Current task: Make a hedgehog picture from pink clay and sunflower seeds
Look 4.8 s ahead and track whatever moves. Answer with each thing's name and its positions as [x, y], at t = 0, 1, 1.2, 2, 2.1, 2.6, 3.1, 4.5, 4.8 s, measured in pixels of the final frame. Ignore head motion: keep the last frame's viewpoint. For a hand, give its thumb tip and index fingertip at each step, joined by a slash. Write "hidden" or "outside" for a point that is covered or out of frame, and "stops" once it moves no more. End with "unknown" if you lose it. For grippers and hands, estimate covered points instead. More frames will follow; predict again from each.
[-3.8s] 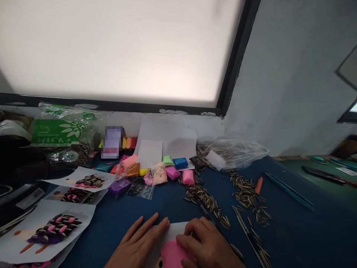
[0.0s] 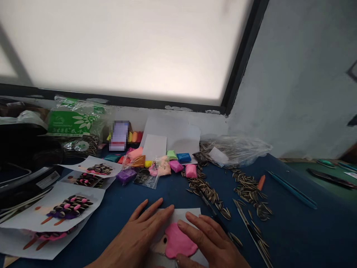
left hand: outside/[175, 208] outside/[176, 208] outside/[177, 208] outside/[175, 208] [167, 261]/[174, 207] outside/[176, 207] outside/[177, 207] outside/[178, 207] [168, 267]/[177, 207]
right hand: [173, 257]/[168, 248] [176, 257]/[168, 244] [172, 258]/[164, 248] [182, 254]/[170, 241] [183, 253]/[173, 236] [177, 259]/[173, 234] [172, 266]/[167, 234] [173, 265]/[172, 224] [173, 256]/[160, 251]

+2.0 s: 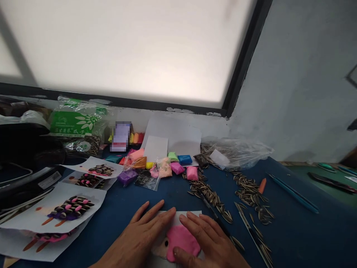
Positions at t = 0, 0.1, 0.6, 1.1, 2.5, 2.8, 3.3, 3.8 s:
left hand: outside/[177, 210] [168, 265]/[176, 209] outside/[178, 210] outside/[179, 209] outside/[180, 209] outside/[179, 209] outside/[179, 211] outside/[177, 212]
right hand: [183, 257]/[172, 245] [184, 256]/[174, 239] [178, 262]/[174, 237] outside/[168, 237] outside/[174, 226] [174, 260]/[161, 254] [182, 262]/[175, 250] [187, 264]/[180, 252]

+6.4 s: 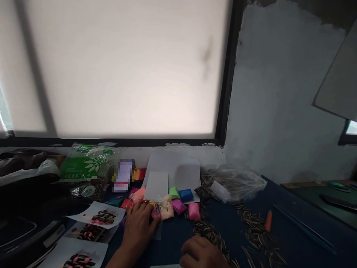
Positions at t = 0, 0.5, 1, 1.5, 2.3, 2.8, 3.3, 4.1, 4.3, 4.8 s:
small clear bag of pink clay: [156, 213] [154, 203] [174, 236] [179, 260] outside outside [188, 266] outside outside outside
left hand: [154, 213]/[155, 211] [155, 197]/[153, 200] [180, 228]/[170, 230] [181, 241]/[175, 253] [189, 256]/[187, 255] [190, 261]/[190, 261] outside/[187, 244] [192, 260]/outside [192, 260]/[191, 264] [194, 267]/outside
right hand: [177, 255]/[185, 265] [184, 248]/[182, 256] [185, 254]/[182, 256] [193, 244]/[189, 252] outside outside [201, 259]/[209, 264] [194, 267]/outside [195, 257]/outside outside

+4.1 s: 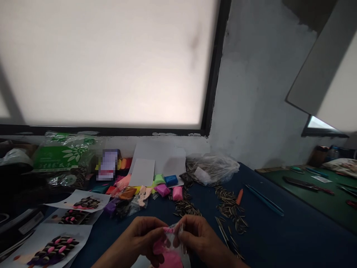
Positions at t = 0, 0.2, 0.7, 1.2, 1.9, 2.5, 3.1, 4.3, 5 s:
left hand: [170, 226]/[172, 237] [170, 226]/[171, 232] [171, 231]/[166, 239] [171, 230]/[167, 244] [167, 230]/[162, 233] [167, 224]/[168, 234] [173, 233]/[164, 243] [172, 234]/[163, 240] [171, 233]/[164, 231]
right hand: [172, 232]/[174, 237] [173, 224]/[179, 237] [171, 239]/[170, 235] [172, 236]/[172, 242] [173, 229]/[183, 234] [175, 235]/[175, 237] [178, 235]/[171, 233] [170, 237]/[166, 237] [170, 240]/[169, 238]

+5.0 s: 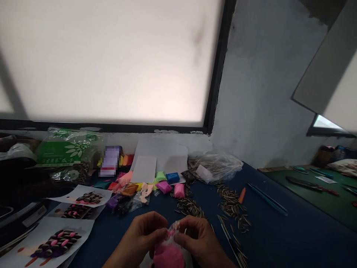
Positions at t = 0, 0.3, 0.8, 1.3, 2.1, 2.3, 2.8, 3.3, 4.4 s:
small clear bag of pink clay: [169, 237] [170, 242] [167, 237] [151, 211] [146, 207] stops
tiny pinch of pink clay: hidden hidden hidden [180, 221] [178, 231] [172, 227] [175, 236] hidden hidden
left hand: [172, 231]/[166, 229] [177, 231]/[167, 241] [175, 224]/[166, 234] [157, 203]/[152, 208] [184, 236]/[182, 241] [178, 227]/[172, 237] [172, 229]/[170, 240] outside/[172, 235] outside/[169, 235]
right hand: [172, 237]/[171, 236] [170, 239]/[169, 238] [176, 236]/[178, 240] [176, 218]/[176, 225] [174, 234]/[176, 238] [175, 236]/[169, 238] [173, 238]/[172, 245] [180, 267]/outside outside

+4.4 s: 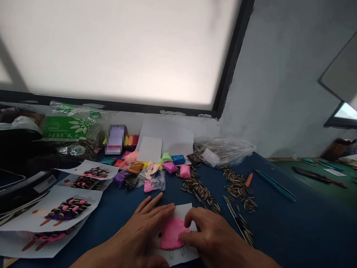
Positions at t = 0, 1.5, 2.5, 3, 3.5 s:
left hand: outside/[177, 210] outside/[179, 208] [170, 266]/[178, 208] [170, 263]/[178, 207] [168, 259]/[179, 207]
right hand: [190, 244]/[181, 244] [190, 236]/[188, 243] [190, 232]/[188, 241] [187, 232]/[183, 240] [190, 236]/[184, 240]

